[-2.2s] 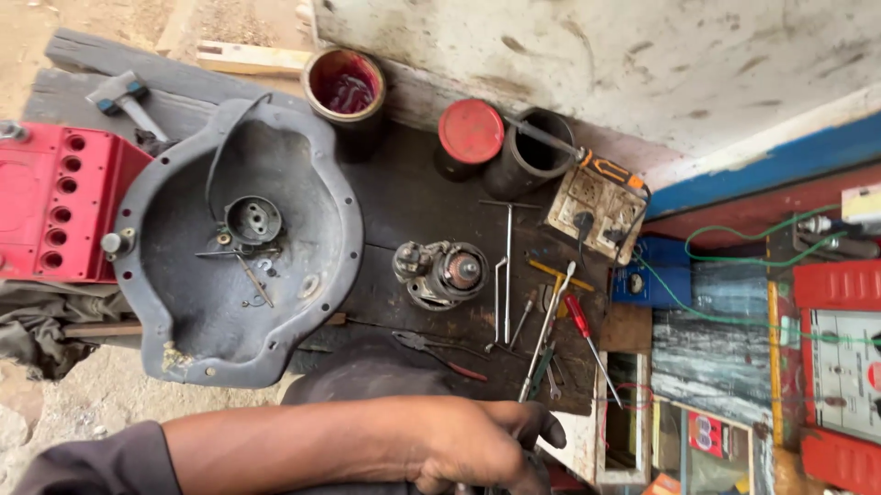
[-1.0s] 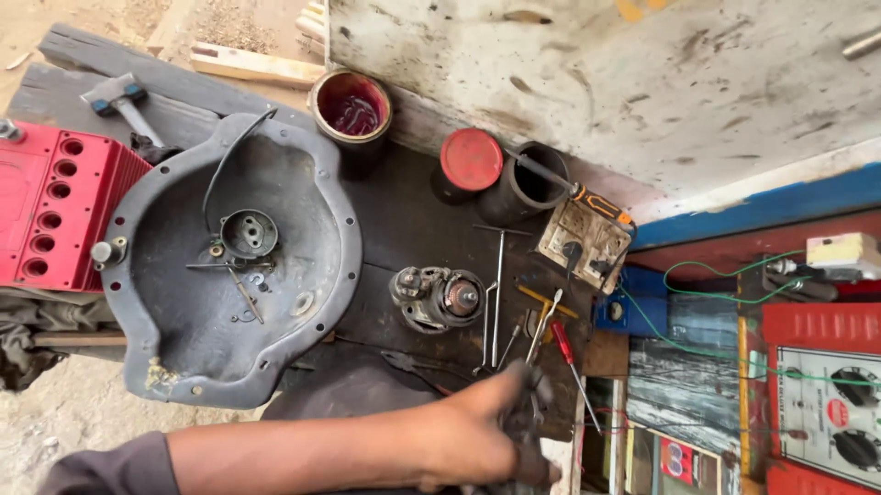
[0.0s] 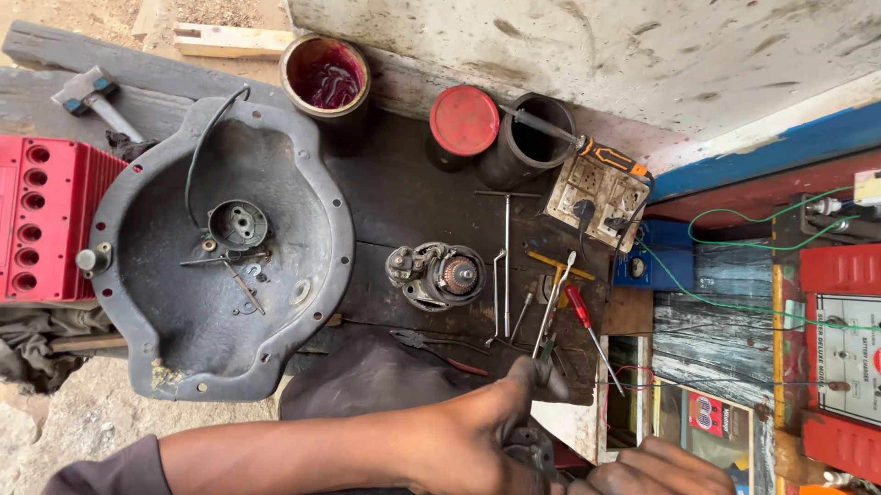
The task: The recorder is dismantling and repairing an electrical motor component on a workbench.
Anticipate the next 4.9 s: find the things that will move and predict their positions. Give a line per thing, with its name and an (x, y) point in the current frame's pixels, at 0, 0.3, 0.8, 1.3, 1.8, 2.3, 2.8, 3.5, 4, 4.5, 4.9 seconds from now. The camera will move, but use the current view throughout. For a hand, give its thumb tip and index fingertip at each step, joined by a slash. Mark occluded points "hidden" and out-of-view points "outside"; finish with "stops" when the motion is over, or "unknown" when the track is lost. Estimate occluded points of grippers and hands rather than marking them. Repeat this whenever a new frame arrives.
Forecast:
grey metal brush holder plate: (527, 454) (518, 439) (531, 449) (537, 459) (527, 439) (514, 443) (512, 449) (512, 438) (513, 443) (501, 428) (498, 415)
thin metal rod tool: hidden hidden (522, 489) hidden hidden hidden hidden outside (586, 483) (573, 461) (564, 445)
left hand: (547, 485)/(560, 405) (558, 451)/(553, 375) (554, 453)/(559, 379) (550, 468)/(553, 405) (556, 428)/(548, 372) (544, 438)/(540, 376) (532, 441)/(533, 383) (519, 413)/(524, 360) (540, 435)/(559, 407) (521, 425)/(536, 392) (486, 342)/(528, 369)
right hand: outside/(605, 484) outside/(629, 494) (581, 474)/(585, 452) (575, 467)/(585, 463) outside/(622, 462) (554, 486)/(564, 453) outside/(578, 472) (548, 483)/(561, 447) (561, 442)/(572, 427) (534, 434)/(552, 406) (538, 415)/(546, 388)

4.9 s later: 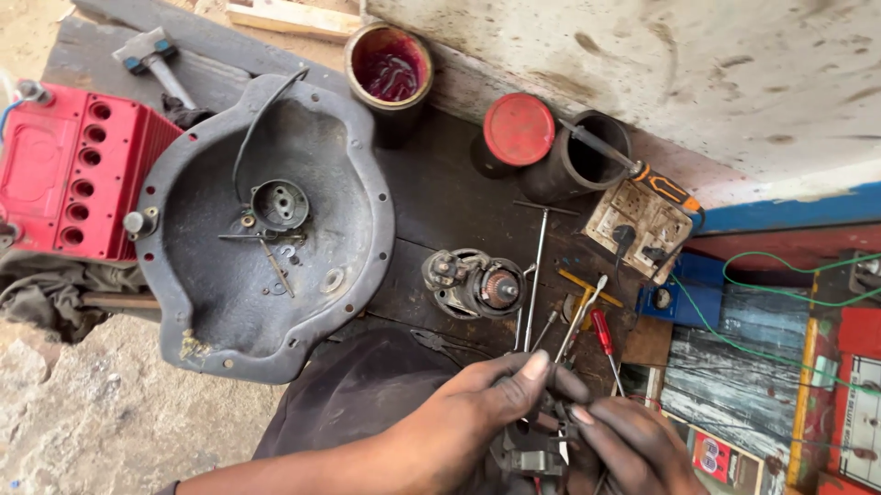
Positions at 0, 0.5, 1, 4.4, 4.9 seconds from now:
grey metal brush holder plate: (537, 440) (541, 444) (560, 431) hidden hidden
left hand: (538, 364)/(578, 398) (531, 402)/(573, 397) (540, 395)/(561, 377) unknown
right hand: (573, 443)/(587, 417) (583, 432)/(584, 418) (586, 418)/(603, 410) unknown

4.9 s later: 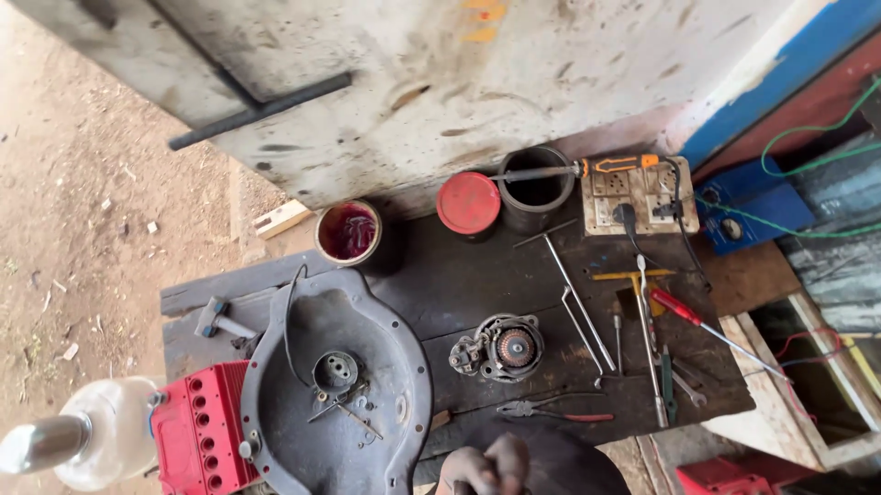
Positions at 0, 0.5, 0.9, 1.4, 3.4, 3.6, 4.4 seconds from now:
grey metal brush holder plate: hidden outside outside outside outside outside (523, 489)

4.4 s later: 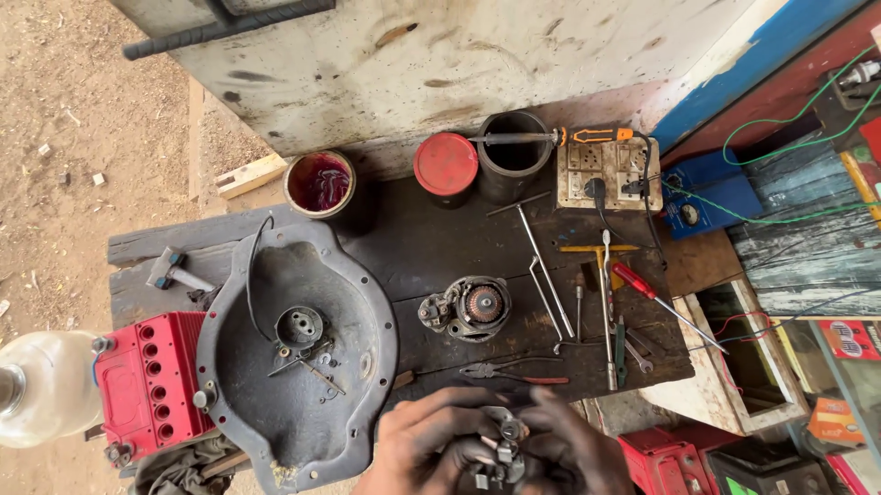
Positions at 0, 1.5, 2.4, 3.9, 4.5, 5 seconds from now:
grey metal brush holder plate: (496, 451) (491, 463) (489, 437) (496, 418) (483, 446) (490, 461)
left hand: (477, 445)/(483, 426) (475, 466)/(471, 446) (476, 441)/(487, 417) (494, 408)/(488, 392) (493, 449)/(500, 421) (488, 475)/(485, 473)
right hand: (523, 480)/(532, 399) (513, 484)/(504, 416) (511, 464)/(492, 396) (511, 434)/(504, 369) (530, 464)/(522, 413) (547, 488)/(576, 437)

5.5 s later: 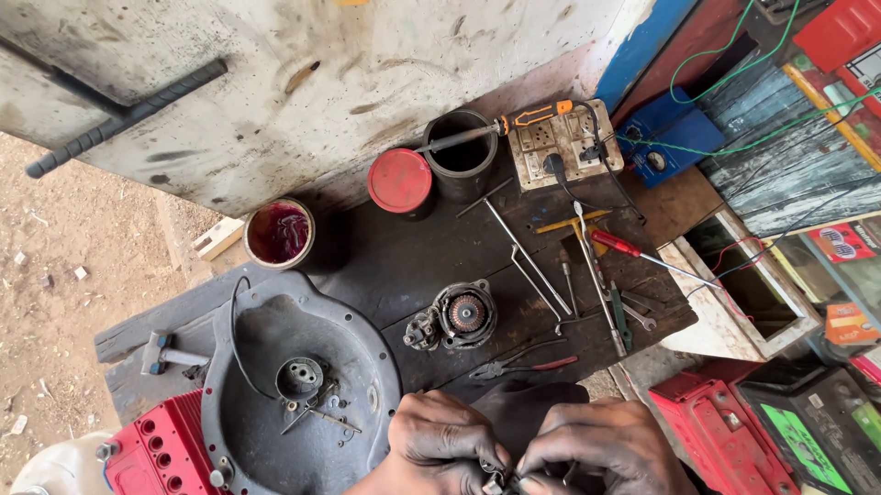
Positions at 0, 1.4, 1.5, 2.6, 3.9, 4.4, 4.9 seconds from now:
grey metal brush holder plate: (496, 483) outside outside outside outside outside outside
thin metal rod tool: (569, 473) (565, 467) (566, 462) outside outside outside outside
left hand: (505, 481)/(496, 463) outside/(517, 481) outside/(523, 479) outside outside outside outside
right hand: (529, 491)/(537, 466) outside outside outside outside outside outside

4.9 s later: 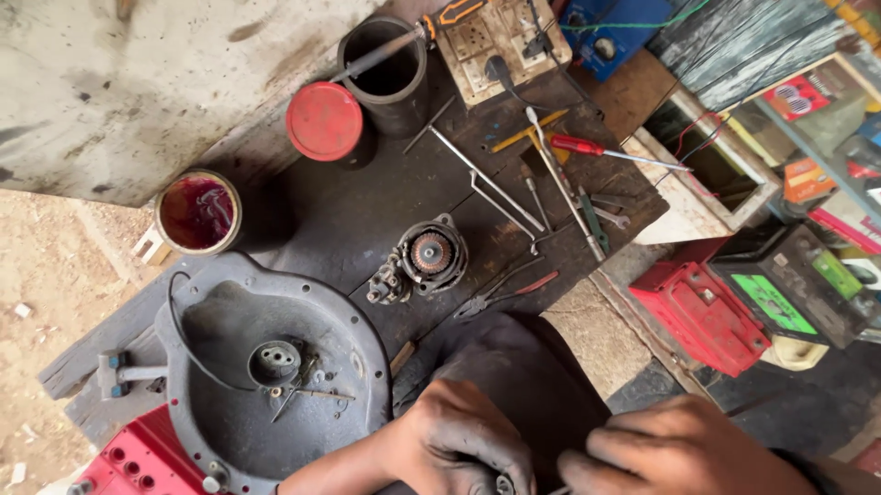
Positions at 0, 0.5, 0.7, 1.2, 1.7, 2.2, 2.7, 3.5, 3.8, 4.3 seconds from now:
grey metal brush holder plate: (498, 481) (518, 479) (526, 481) (523, 482) (519, 483) (535, 475) (529, 467) (497, 448) (489, 437) (466, 417)
thin metal rod tool: (560, 491) (558, 491) (557, 493) (679, 422) (624, 379) (570, 337) (581, 327) (610, 366) (587, 363) hidden
left hand: (494, 494)/(518, 480) (505, 491)/(536, 466) (518, 485)/(543, 463) (527, 486)/(530, 484) (516, 482)/(536, 461) (534, 477)/(540, 464) (547, 479)/(537, 469) (524, 472)/(508, 462) (477, 468)/(516, 422) (477, 429)/(486, 341)
right hand: outside/(578, 467) (607, 490)/(590, 461) outside/(608, 479) outside/(588, 488) (565, 468)/(544, 453) (558, 450)/(540, 435) (573, 468)/(561, 432) (613, 465)/(571, 399) (575, 426)/(557, 382) (530, 460)/(502, 347)

